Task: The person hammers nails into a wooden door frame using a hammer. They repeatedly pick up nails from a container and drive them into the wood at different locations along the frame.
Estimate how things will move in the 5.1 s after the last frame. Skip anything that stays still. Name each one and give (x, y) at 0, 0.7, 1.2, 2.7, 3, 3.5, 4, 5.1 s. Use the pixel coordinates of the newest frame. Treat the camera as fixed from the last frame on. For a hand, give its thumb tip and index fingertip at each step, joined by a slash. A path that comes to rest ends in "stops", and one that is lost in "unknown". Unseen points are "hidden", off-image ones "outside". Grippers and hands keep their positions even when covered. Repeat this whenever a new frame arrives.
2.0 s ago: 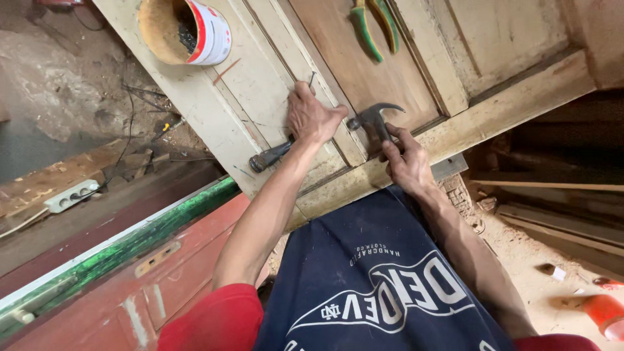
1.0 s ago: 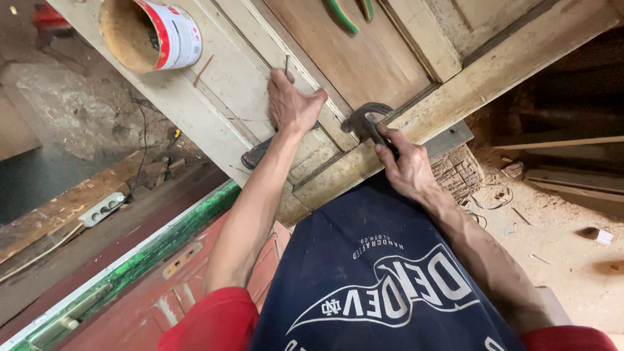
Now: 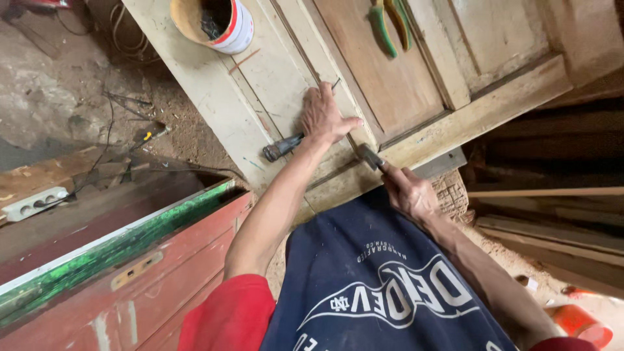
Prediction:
claw hammer: (384, 168) (381, 109) (337, 99) (272, 122) (271, 116) (248, 87) outside outside
long steel nail: (335, 85) (307, 110) (295, 156) (120, 112) (65, 27) outside outside outside
left hand: (360, 125)/(330, 90) (307, 119)/(311, 120) (297, 161)/(301, 163) (112, 121)/(118, 109) (57, 39)/(63, 27) outside outside outside
right hand: (387, 180)/(385, 166) (377, 122)/(384, 109) (334, 118)/(346, 97) (257, 115)/(270, 101) (258, 111)/(272, 97) (239, 79)/(255, 70) outside outside

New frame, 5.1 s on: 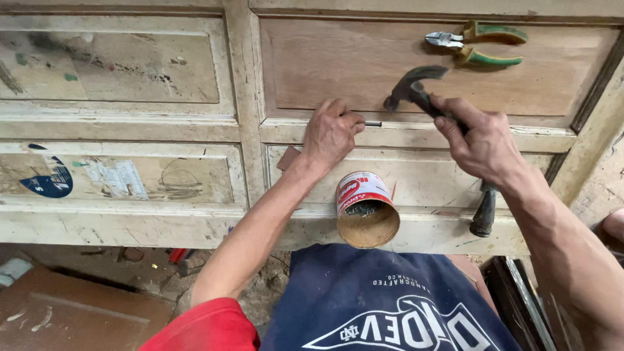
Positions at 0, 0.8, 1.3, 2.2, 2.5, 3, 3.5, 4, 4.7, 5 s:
claw hammer: (444, 117) (434, 125) (398, 124) (351, 124) (372, 96) (367, 101) (353, 135) (385, 135) (355, 162) (335, 149)
long steel nail: (371, 124) (371, 126) (300, 123) (298, 125) (298, 124) (298, 127) (299, 128) (298, 83) (305, 68) (303, 66)
left hand: (363, 127)/(360, 121) (363, 127)/(361, 123) (289, 126)/(288, 123) (290, 127)/(290, 124) (287, 128)/(287, 127) (289, 129)/(288, 127) (289, 129)/(289, 126) (286, 77)/(285, 71) (293, 58)/(293, 58) (289, 53)/(290, 52)
right hand: (438, 118)/(436, 98) (430, 132)/(433, 113) (394, 130)/(393, 108) (347, 131)/(342, 116) (367, 102)/(368, 82) (361, 110)/(365, 89) (347, 139)/(342, 122) (383, 115)/(394, 84) (353, 150)/(369, 129) (331, 138)/(349, 117)

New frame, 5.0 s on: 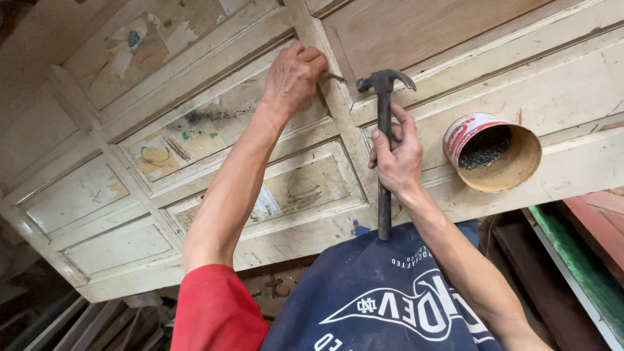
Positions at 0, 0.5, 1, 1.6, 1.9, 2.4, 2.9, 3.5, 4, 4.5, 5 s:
claw hammer: (384, 141) (374, 133) (386, 126) (373, 136) (375, 134) (390, 124) (389, 133) (364, 107) (360, 108) (383, 97) (378, 116)
long steel nail: (335, 77) (334, 79) (334, 81) (331, 80) (332, 78) (330, 81) (317, 57) (312, 53) (314, 51) (314, 50) (313, 56)
left hand: (321, 71)/(320, 70) (319, 69)/(321, 68) (313, 69)/(317, 69) (312, 67)/(316, 69) (315, 69)/(315, 69) (310, 68)/(314, 69) (302, 48)/(303, 45) (294, 45)/(297, 43) (294, 44)/(298, 39) (290, 42)/(297, 39) (291, 47)/(298, 44)
right hand: (375, 132)/(391, 106) (365, 126)/(379, 101) (377, 121)/(393, 96) (364, 127)/(373, 104) (364, 125)/(374, 101) (383, 123)/(400, 99) (380, 120)/(395, 94) (351, 98)/(365, 72) (347, 99)/(358, 72) (373, 92)/(391, 70) (368, 106)/(382, 82)

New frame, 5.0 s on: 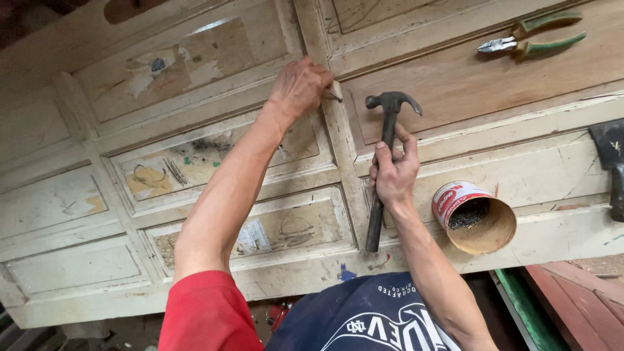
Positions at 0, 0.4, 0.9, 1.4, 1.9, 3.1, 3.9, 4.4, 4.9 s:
claw hammer: (384, 156) (380, 152) (386, 182) (386, 174) (371, 177) (380, 166) stops
long steel nail: (334, 96) (334, 97) (343, 127) (344, 127) (340, 108) outside outside outside outside
metal putty scraper: (615, 168) (615, 168) (615, 168) (615, 168) (615, 168) outside outside stops
left hand: (316, 86)/(322, 83) (318, 93)/(322, 91) (326, 120)/(335, 115) (328, 118)/(335, 114) (333, 112)/(333, 106) outside outside outside outside
right hand: (381, 143)/(394, 125) (374, 141)/(386, 122) (379, 172)/(393, 153) (382, 170)/(395, 153) (369, 177)/(383, 151) outside outside outside outside

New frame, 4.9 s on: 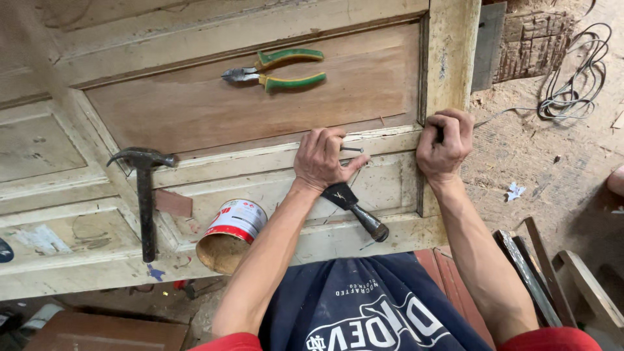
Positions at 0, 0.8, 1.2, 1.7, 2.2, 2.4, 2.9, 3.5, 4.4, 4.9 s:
long steel nail: (351, 149) (301, 157) (291, 169) (238, 212) stops
left hand: (368, 156)/(339, 144) (312, 189)/(290, 187) (305, 239)/(278, 215) (209, 279)/(201, 273) (205, 288)/(199, 280) (203, 301)/(198, 292) (276, 281)/(267, 273) (366, 175)/(350, 148) (363, 165)/(346, 139) (342, 158)/(346, 149)
right hand: (436, 124)/(433, 121) (345, 200)/(343, 200) (325, 200)/(325, 198) (242, 249)/(246, 241) (223, 270)/(233, 259) (221, 288)/(228, 276) (325, 225)/(323, 211) (386, 157)/(382, 147) (382, 172)/(379, 165) (387, 161)/(385, 154)

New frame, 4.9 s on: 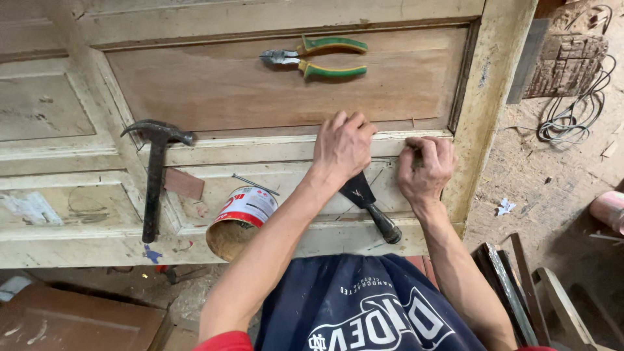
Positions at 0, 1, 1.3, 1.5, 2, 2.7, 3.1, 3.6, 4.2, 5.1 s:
left hand: (367, 141)/(373, 132) (362, 139)/(367, 135) (368, 137)/(370, 136) (369, 137)/(373, 136) (367, 144)/(382, 134) (376, 159)/(381, 134) (370, 162)/(376, 135) (368, 164)/(374, 138) (373, 166)/(368, 137) (379, 143)/(371, 117)
right hand: (411, 148)/(410, 141) (396, 153)/(392, 141) (406, 153)/(401, 129) (446, 168)/(452, 152) (447, 167)/(455, 150) (400, 168)/(401, 149) (392, 168)/(390, 140) (434, 153)/(433, 142) (429, 160)/(434, 140) (376, 145)/(380, 140)

